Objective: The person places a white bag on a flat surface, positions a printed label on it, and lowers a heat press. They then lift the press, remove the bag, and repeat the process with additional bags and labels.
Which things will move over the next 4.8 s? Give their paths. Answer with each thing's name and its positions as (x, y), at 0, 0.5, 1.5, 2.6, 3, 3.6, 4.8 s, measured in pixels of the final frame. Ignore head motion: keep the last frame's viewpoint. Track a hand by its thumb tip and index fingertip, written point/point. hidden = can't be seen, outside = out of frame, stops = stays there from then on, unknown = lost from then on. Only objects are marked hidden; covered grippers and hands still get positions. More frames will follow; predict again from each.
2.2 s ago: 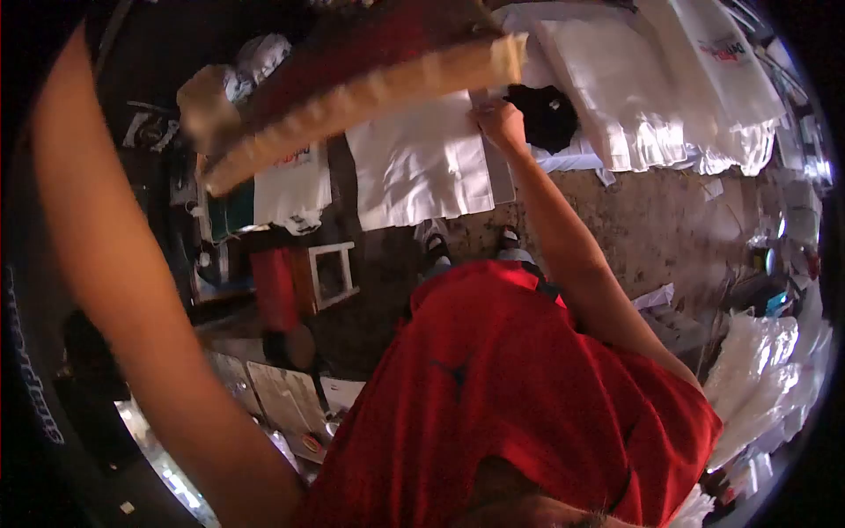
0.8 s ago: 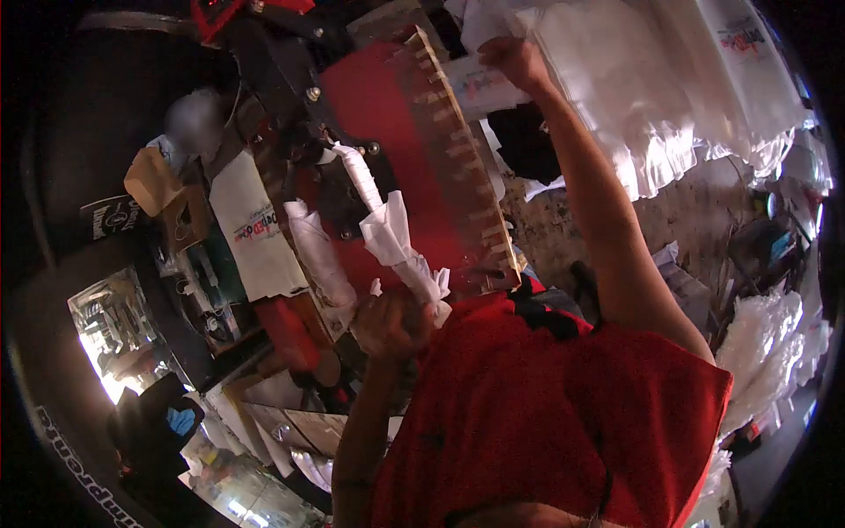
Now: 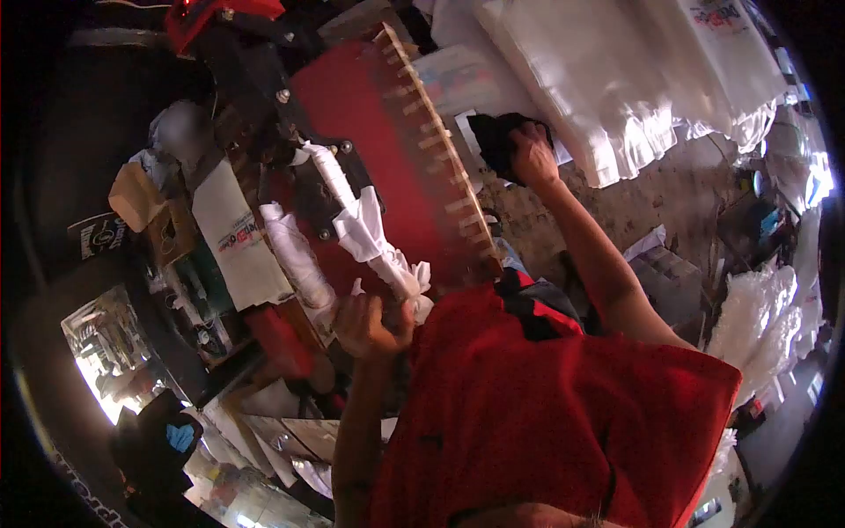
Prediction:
red heat press lid with wrapped handle: (367, 178) (371, 179) (363, 183) (345, 222) (253, 207) stops
printed logo transfer label: (452, 79) (451, 78) (447, 77) (512, 101) (600, 271) (496, 391) (384, 273)
left hand: (410, 298)/(382, 300) (408, 297)/(382, 308) (407, 296)/(385, 301) (403, 310)/(382, 311) outside (466, 457)/(469, 407) (349, 306)/(347, 301)
right hand: (510, 150)/(514, 131) (468, 96)/(488, 77) (458, 88)/(488, 74) (533, 98)/(524, 79) (668, 280)/(695, 227) (515, 392)/(515, 378) (430, 252)/(436, 232)

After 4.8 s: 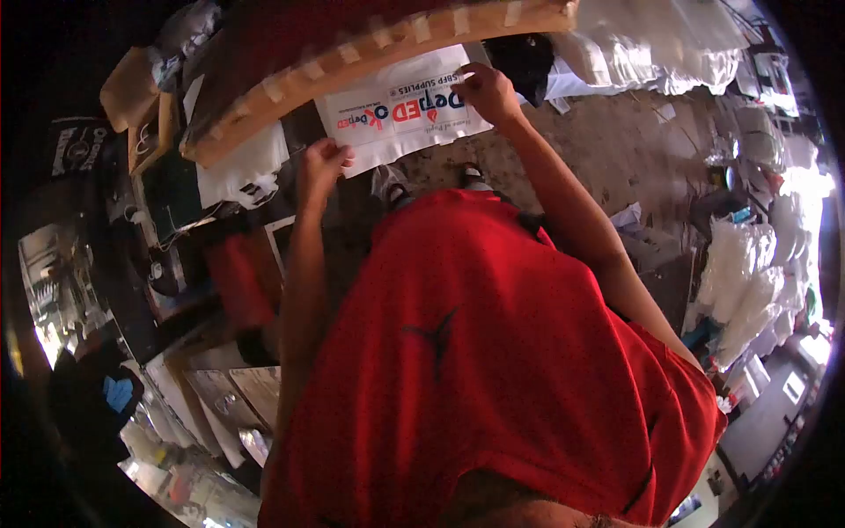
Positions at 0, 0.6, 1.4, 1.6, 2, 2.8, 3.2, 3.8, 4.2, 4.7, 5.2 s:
red heat press lid with wrapped handle: (357, 46) (357, 46) (357, 46) (357, 46) (357, 46) (357, 46) (357, 46) (357, 46) (388, 68) (387, 66) (395, 74)
printed logo transfer label: (400, 111) (376, 57) (376, 53) (377, 51) (377, 52) (379, 53) (377, 52) (378, 52) hidden hidden hidden
left hand: (352, 145)/(349, 146) (331, 88)/(324, 93) (407, 94)/(376, 62) (411, 94)/(376, 61) (411, 95)/(381, 62) (411, 95)/(384, 64) (411, 95)/(384, 62) (412, 90)/(382, 58) (209, 424)/(255, 372) (428, 75)/(403, 19) (411, 77)/(382, 34)
right hand: (455, 84)/(461, 72) (424, 25)/(433, 20) (424, 26)/(433, 13) (425, 28)/(433, 12) (426, 30)/(435, 12) (445, 42)/(446, 23) unknown

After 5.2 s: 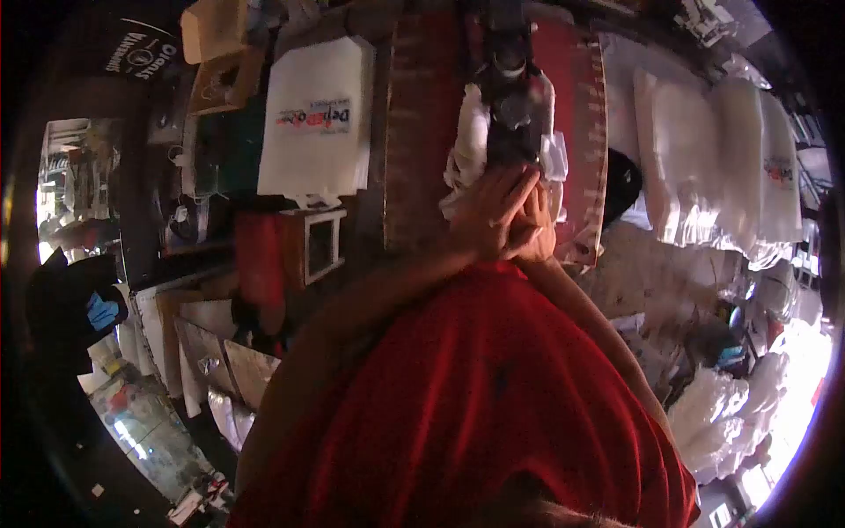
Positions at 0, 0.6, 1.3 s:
left hand: (538, 225)/(534, 168) (533, 229)/(525, 181) (327, 122)/(325, 115)
right hand: (497, 212)/(508, 174) (493, 216)/(505, 182) (502, 210)/(504, 196)

